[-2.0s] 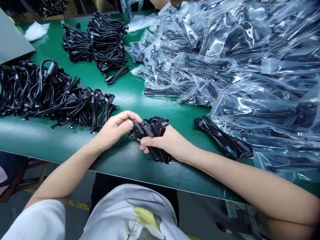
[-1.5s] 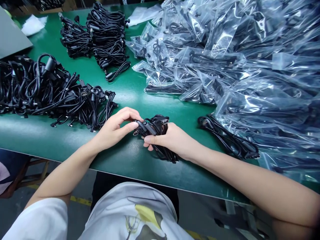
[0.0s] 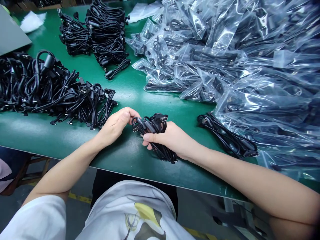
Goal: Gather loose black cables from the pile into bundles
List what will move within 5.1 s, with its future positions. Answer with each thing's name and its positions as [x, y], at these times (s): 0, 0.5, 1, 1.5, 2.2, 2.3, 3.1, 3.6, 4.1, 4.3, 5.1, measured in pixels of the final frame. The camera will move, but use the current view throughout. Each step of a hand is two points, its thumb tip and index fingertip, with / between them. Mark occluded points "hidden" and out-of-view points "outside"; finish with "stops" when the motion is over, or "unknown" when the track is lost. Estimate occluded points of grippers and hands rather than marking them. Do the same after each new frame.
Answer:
bundle of black cables: [158, 136] [161, 136] [170, 118] [170, 118] [166, 126] [166, 125] [158, 131] [157, 135] [156, 136] [156, 136] [157, 133]
coiled black cable: hidden hidden hidden hidden hidden hidden [138, 121] [139, 128] [141, 130] [140, 132] [140, 127]
left hand: [133, 114]/[139, 119] [140, 117]/[142, 111] [157, 147]/[146, 141] [153, 142]/[146, 139] [116, 110]/[110, 93] [112, 110]/[108, 92] [133, 111]/[132, 105] [138, 112]/[129, 115] [140, 118]/[134, 119] [140, 122]/[132, 120] [136, 113]/[136, 112]
right hand: [140, 138]/[144, 137] [144, 128]/[143, 130] [156, 110]/[157, 109] [159, 110]/[158, 110] [149, 123]/[150, 120] [150, 122]/[152, 119] [144, 132]/[144, 127] [144, 137]/[146, 135] [145, 139]/[146, 138] [145, 142]/[146, 142] [144, 136]/[147, 133]

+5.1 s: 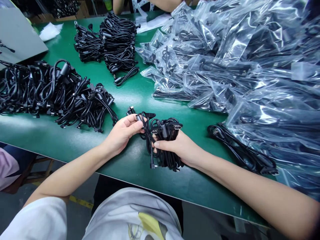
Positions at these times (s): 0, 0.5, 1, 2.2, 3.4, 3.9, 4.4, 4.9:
bundle of black cables: [166, 143] [166, 144] [166, 146] [176, 131] [108, 27] hidden hidden hidden
coiled black cable: [149, 135] [146, 133] [149, 143] [161, 125] hidden hidden hidden hidden
coiled black cable: [131, 112] [131, 112] [131, 112] [131, 112] [120, 122] [113, 118] [127, 132] [153, 124]
left hand: [146, 121]/[145, 120] [145, 119]/[141, 114] [147, 123]/[151, 116] [158, 154]/[156, 150] [144, 135]/[143, 134] [135, 126]/[138, 123] [146, 134]/[144, 123] [144, 120]/[139, 117]
right hand: [152, 145]/[156, 142] [151, 145]/[153, 139] [151, 144]/[155, 141] [162, 126]/[163, 124] [104, 31]/[107, 22] [127, 75]/[132, 67] [137, 139]/[140, 136] [149, 139]/[158, 137]

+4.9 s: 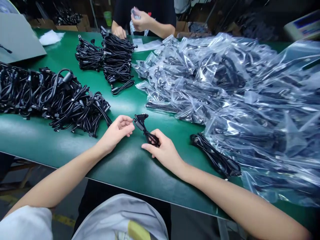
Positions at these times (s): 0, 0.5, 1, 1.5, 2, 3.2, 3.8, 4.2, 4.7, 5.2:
coiled black cable: [146, 131] [142, 135] [141, 141] [158, 130] [162, 127] [149, 141] [151, 144] [151, 144] [144, 140] [146, 144]
left hand: [138, 127]/[133, 124] [140, 129]/[133, 129] [139, 128]/[136, 129] [150, 154]/[139, 146] [151, 148]/[153, 152] [138, 131]/[140, 124] [140, 133]/[141, 126] [140, 133]/[142, 127] [141, 140]/[139, 133] [143, 144]/[145, 143]
right hand: [141, 145]/[149, 143] [141, 147]/[140, 148] [142, 140]/[135, 143] [146, 139]/[152, 132] [153, 128]/[158, 131] [144, 142]/[145, 147] [147, 140]/[144, 149] [147, 141]/[145, 149] [151, 144]/[149, 140] [147, 151]/[145, 146]

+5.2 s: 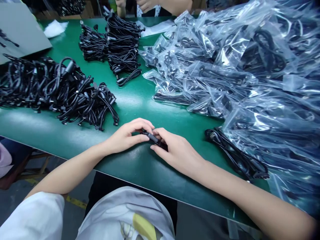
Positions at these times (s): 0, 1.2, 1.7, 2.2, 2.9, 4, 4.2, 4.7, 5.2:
coiled black cable: [154, 139] [159, 127] [160, 132] stops
coiled black cable: hidden [129, 120] [140, 119] stops
long coiled black cable: [236, 155] [236, 155] [227, 148] [135, 174] [103, 140] [110, 150] [110, 150] [78, 160] [70, 155]
coiled black cable: hidden hidden hidden hidden [94, 135] [104, 139] [103, 140] [65, 155] [24, 158]
left hand: [151, 139]/[153, 137] [134, 134]/[142, 124] [144, 130]/[143, 119] [96, 176]/[125, 155] [99, 139]/[102, 136] [108, 141]/[116, 140] [106, 142]/[114, 141] [66, 156]/[78, 149] [24, 159]/[25, 148]
right hand: [154, 146]/[152, 141] [153, 134]/[161, 133] [230, 155]/[229, 142] [133, 175]/[120, 171] [113, 131]/[110, 127] [107, 127]/[119, 134] [107, 128]/[118, 134] [57, 132]/[67, 136] [55, 139]/[59, 145]

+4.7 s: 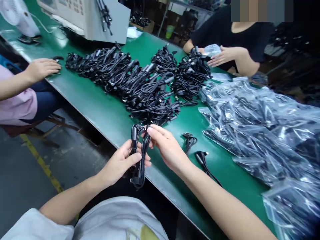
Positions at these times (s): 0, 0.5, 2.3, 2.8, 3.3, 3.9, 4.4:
coiled black cable: [206, 168] [206, 168] [206, 168] [206, 168] [201, 162] [216, 162] [212, 168]
coiled black cable: [189, 143] [189, 143] [189, 143] [189, 143] [189, 143] [188, 150] [198, 157]
long coiled black cable: [142, 159] [121, 145] [95, 103] [88, 97] stops
coiled black cable: [134, 148] [84, 127] hidden hidden hidden hidden hidden
left hand: [143, 151]/[143, 147] [86, 128]/[90, 118] [65, 101]/[63, 94] unknown
right hand: [146, 126]/[143, 132] [120, 125]/[121, 133] [78, 88]/[78, 90] [87, 126]/[76, 116] [200, 160]/[199, 157] [235, 160]/[224, 157] [220, 165]/[215, 161]

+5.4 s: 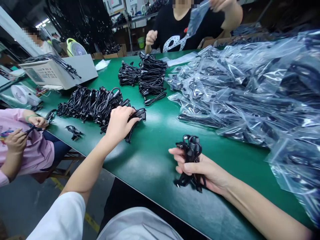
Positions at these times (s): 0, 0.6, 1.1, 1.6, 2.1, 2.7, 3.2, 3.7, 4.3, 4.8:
coiled black cable: [193, 161] [205, 153] [196, 151] [196, 151] [197, 151] [192, 153] [192, 153] [190, 152] [188, 152] [187, 151]
coiled black cable: [186, 163] [190, 155] [183, 160] stops
coiled black cable: [134, 121] [165, 136] [169, 145] [170, 145] [171, 144] [168, 150] [168, 149] [169, 147] [168, 148] [168, 150]
left hand: [138, 118]/[136, 116] [169, 128]/[167, 130] [161, 126]/[165, 127] [162, 127]/[169, 128] [162, 134]/[169, 127] [165, 135]/[160, 137] [167, 138]/[161, 134] [166, 137]/[165, 130] [165, 138]/[165, 135] [161, 142]/[162, 139]
right hand: [180, 165]/[171, 152] [183, 145]/[176, 147] [172, 153]/[176, 158] [174, 155]/[178, 161] [174, 154]/[178, 162] [172, 157]/[175, 162] [173, 157]/[174, 159] [172, 156]/[175, 160] [172, 157]/[174, 158] [172, 156]/[173, 157]

